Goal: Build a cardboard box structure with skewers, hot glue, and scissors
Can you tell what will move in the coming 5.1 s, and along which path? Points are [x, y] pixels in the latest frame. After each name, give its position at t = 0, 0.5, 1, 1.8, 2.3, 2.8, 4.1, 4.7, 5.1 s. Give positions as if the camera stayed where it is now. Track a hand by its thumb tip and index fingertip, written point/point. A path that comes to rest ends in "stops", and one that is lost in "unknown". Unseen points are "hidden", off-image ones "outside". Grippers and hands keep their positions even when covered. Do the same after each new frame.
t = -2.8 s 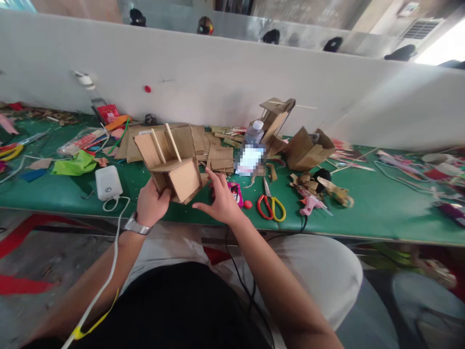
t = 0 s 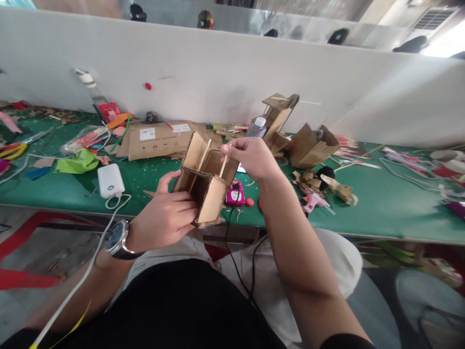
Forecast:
cardboard box structure with skewers: [207, 181] [210, 181] [207, 179] [210, 181] [210, 181] [211, 181] [179, 171] [183, 173] [184, 175]
left hand: [198, 216]/[197, 222] [193, 216]/[195, 222] [192, 202]/[185, 196] [185, 201]/[178, 201] [187, 202]/[179, 204] [188, 203]/[182, 204] [186, 202]/[193, 198] [193, 207]/[199, 199] [193, 209]/[193, 213]
right hand: [216, 144]/[223, 156] [211, 136]/[211, 140] [209, 143]/[218, 144] [212, 150]/[220, 148] [212, 150]/[218, 146] [214, 149]/[217, 148] [220, 184]/[216, 184] [209, 196]/[204, 195] [217, 185]/[213, 188]

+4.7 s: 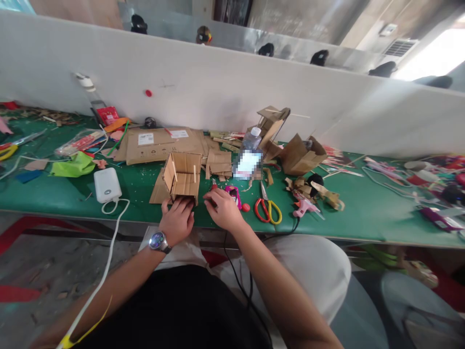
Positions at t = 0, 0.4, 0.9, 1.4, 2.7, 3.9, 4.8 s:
rectangular cardboard panel: [219, 162] [219, 162] [219, 162] [219, 162] [221, 159] [219, 162] [250, 113]
left hand: [191, 212]/[196, 204] [191, 214]/[191, 218] [135, 189]/[130, 192] unknown
right hand: [207, 201]/[202, 200] [215, 191]/[211, 193] [215, 173]/[211, 173] [217, 174]/[214, 166] [235, 161]/[232, 160] unknown

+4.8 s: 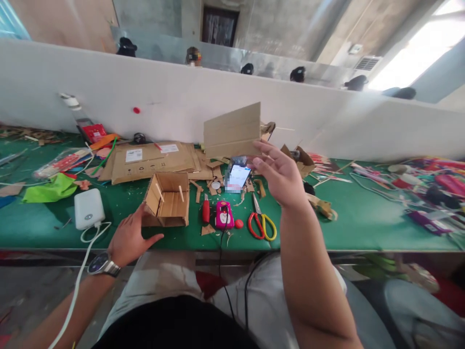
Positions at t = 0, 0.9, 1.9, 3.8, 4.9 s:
cardboard box structure with skewers: [168, 200] [146, 198] [150, 197] [135, 200] [142, 202]
rectangular cardboard panel: [232, 132] [230, 158] [203, 170] [204, 168] hidden
left hand: [161, 231]/[148, 209] [144, 218]/[133, 229] [150, 216]/[143, 223] [136, 221]/[132, 230] [138, 223]/[134, 228]
right hand: [252, 159]/[249, 142] [259, 174]/[252, 166] [194, 185]/[188, 184] unknown

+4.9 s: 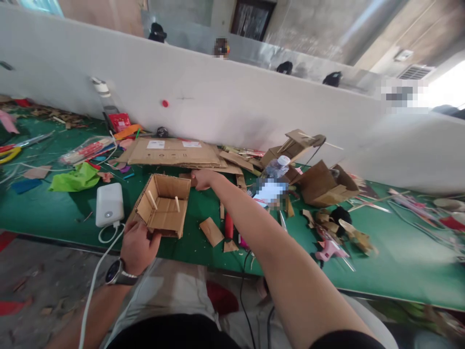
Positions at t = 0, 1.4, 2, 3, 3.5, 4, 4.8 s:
cardboard box structure with skewers: [163, 205] [183, 223] [184, 225] [184, 226] [179, 209] [176, 204] [172, 207]
rectangular cardboard panel: hidden [190, 200] [190, 202] [190, 201] [242, 171] [214, 192] [231, 212]
left hand: [157, 227]/[153, 233] [186, 222]/[174, 187] [170, 222]/[181, 183] [169, 216]/[178, 182] [165, 214]/[166, 181] [162, 205]/[167, 182] [205, 288]/[207, 255]
right hand: [201, 189]/[194, 178] [195, 219]/[189, 193] [197, 220]/[185, 197] [199, 226]/[196, 176] [241, 180]/[247, 166] [217, 198]/[218, 183] [235, 233]/[244, 216]

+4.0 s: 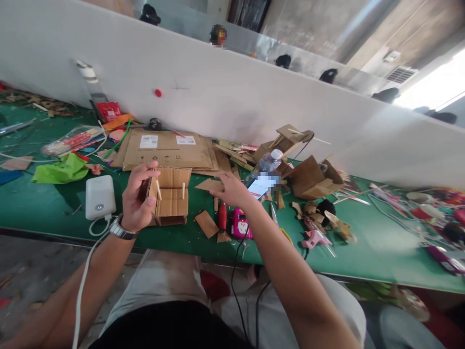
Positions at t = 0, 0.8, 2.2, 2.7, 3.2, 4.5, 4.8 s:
cardboard box structure with skewers: [170, 196] [166, 199] [164, 209] [163, 214] [154, 197] [169, 206] [169, 206]
rectangular cardboard panel: [209, 185] [225, 204] [167, 186] [169, 186] [169, 180] stops
left hand: [156, 196]/[160, 173] [198, 275]/[201, 244] [148, 223]/[150, 162] [147, 219]/[154, 165] [172, 212]/[151, 162] [160, 201]/[157, 165] [159, 200]/[156, 163]
right hand: [211, 191]/[213, 177] [228, 223]/[237, 207] [159, 209]/[166, 194] [162, 211]/[168, 199] [162, 203]/[172, 182] [192, 195]/[169, 183] [192, 195]/[170, 183]

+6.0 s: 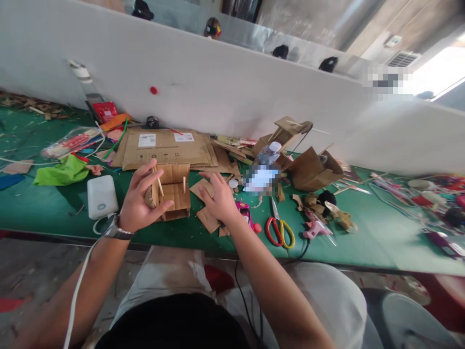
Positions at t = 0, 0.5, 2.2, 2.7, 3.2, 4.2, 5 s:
cardboard box structure with skewers: [171, 191] [170, 189] [173, 192] [172, 194] [178, 196] [185, 206] [188, 204]
rectangular cardboard panel: [201, 189] [208, 189] [204, 188] [205, 190] [219, 169] [192, 188] [193, 184]
left hand: [173, 202]/[163, 172] [172, 201]/[151, 171] [170, 197]/[164, 184] [167, 201]/[164, 190] [173, 200]/[168, 189] [180, 197]/[174, 183] [182, 196]/[178, 180]
right hand: [200, 186]/[198, 175] [182, 199]/[181, 191] [208, 201]/[204, 191] [209, 202]/[205, 192] [221, 187]/[216, 169] [205, 200]/[187, 186] [206, 198]/[189, 183]

